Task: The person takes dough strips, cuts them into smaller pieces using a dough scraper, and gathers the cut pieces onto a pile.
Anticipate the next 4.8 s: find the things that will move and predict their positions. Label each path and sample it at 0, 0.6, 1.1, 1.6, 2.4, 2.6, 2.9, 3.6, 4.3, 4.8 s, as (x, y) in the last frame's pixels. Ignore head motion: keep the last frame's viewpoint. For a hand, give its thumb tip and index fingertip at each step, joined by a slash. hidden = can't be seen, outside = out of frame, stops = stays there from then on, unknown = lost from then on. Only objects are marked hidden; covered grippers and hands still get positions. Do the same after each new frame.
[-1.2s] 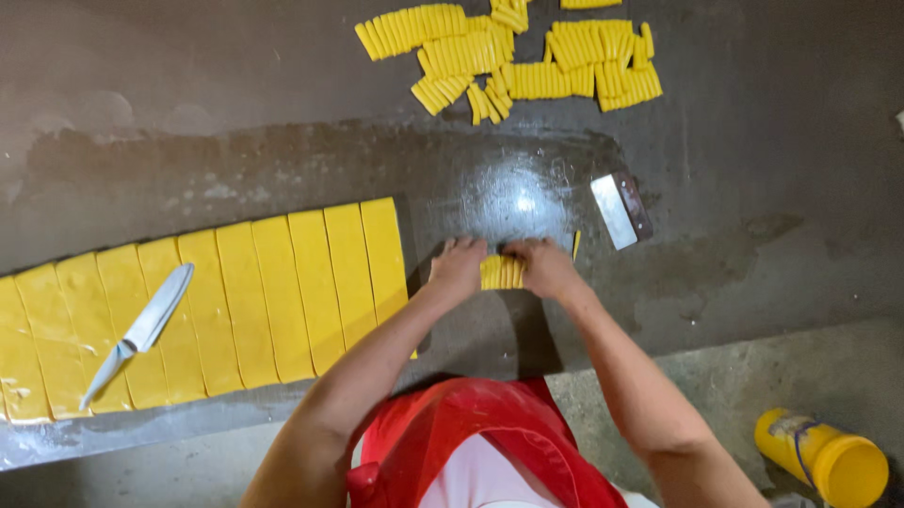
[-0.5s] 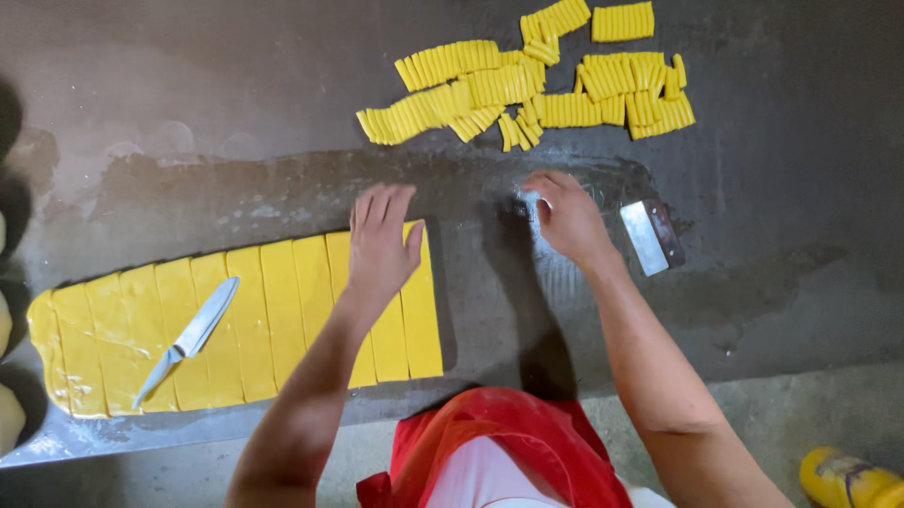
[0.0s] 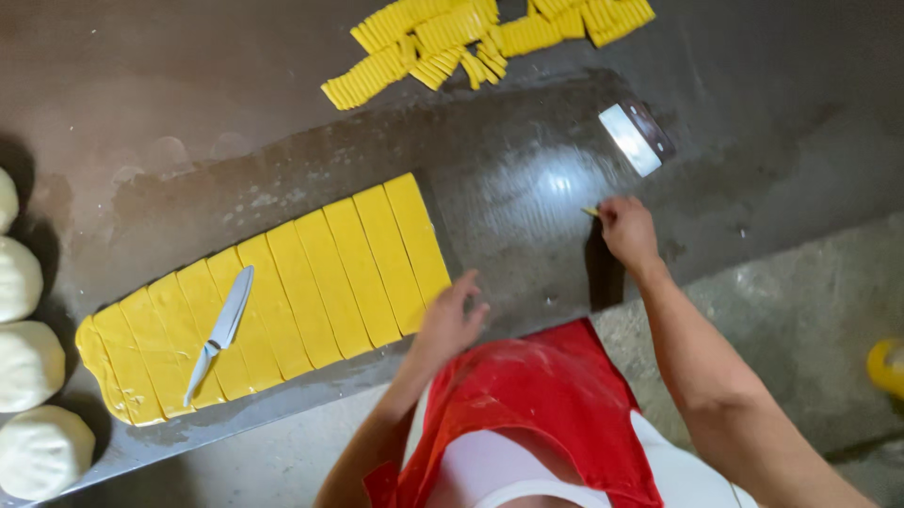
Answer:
thin yellow dough scrap: (590, 212) (680, 348) outside hidden hidden hidden hidden hidden hidden hidden
long yellow dough strip: (420, 241) (420, 241) (420, 241) (420, 241) (409, 311) (398, 356) (432, 320) (485, 256) (501, 264) (505, 264)
metal dough scraper with dark handle: (636, 137) (636, 137) (636, 137) (636, 137) (636, 137) (636, 137) (636, 137) (597, 168) (466, 246) (404, 251)
left hand: (484, 307)/(473, 271) (621, 357)/(628, 322) (566, 418)/(580, 393) (548, 369)/(554, 360) (411, 275)/(416, 259) (400, 363)/(397, 338) (379, 326)/(378, 302) (409, 275)/(392, 265) (427, 274)/(426, 262) (439, 278)/(435, 269)
right hand: (606, 210)/(604, 203) (687, 338)/(673, 332) outside (646, 479)/(639, 461) (488, 335)/(489, 303) (442, 335)/(436, 299) (537, 296)/(531, 288) (592, 177)/(612, 158) (481, 223)/(484, 198) (435, 251)/(435, 218)

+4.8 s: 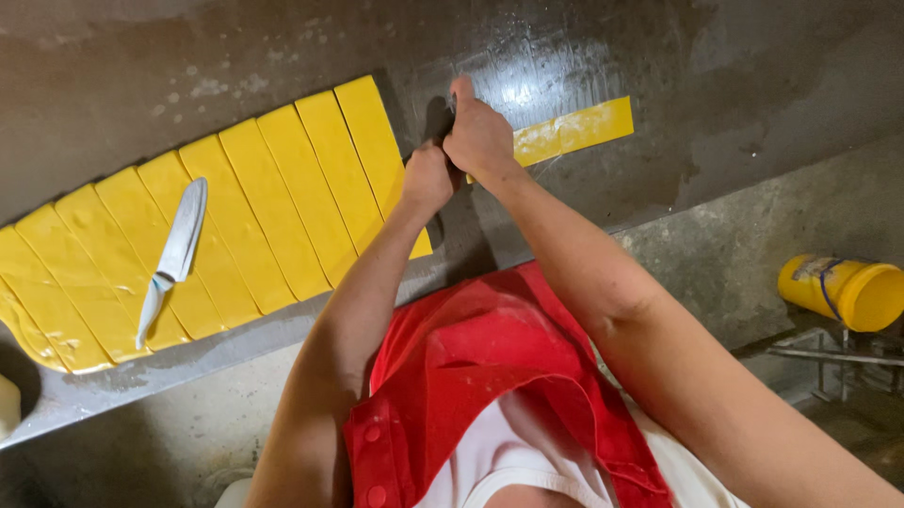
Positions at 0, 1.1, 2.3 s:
long yellow dough strip: (548, 140) (541, 129) (539, 121)
metal dough scraper with dark handle: (453, 120) (449, 102) (456, 95)
left hand: (457, 165)/(451, 155) (462, 171)/(457, 145) (468, 165)/(460, 136)
right hand: (458, 131)/(458, 88) (462, 108)/(464, 65) (466, 110)/(468, 72)

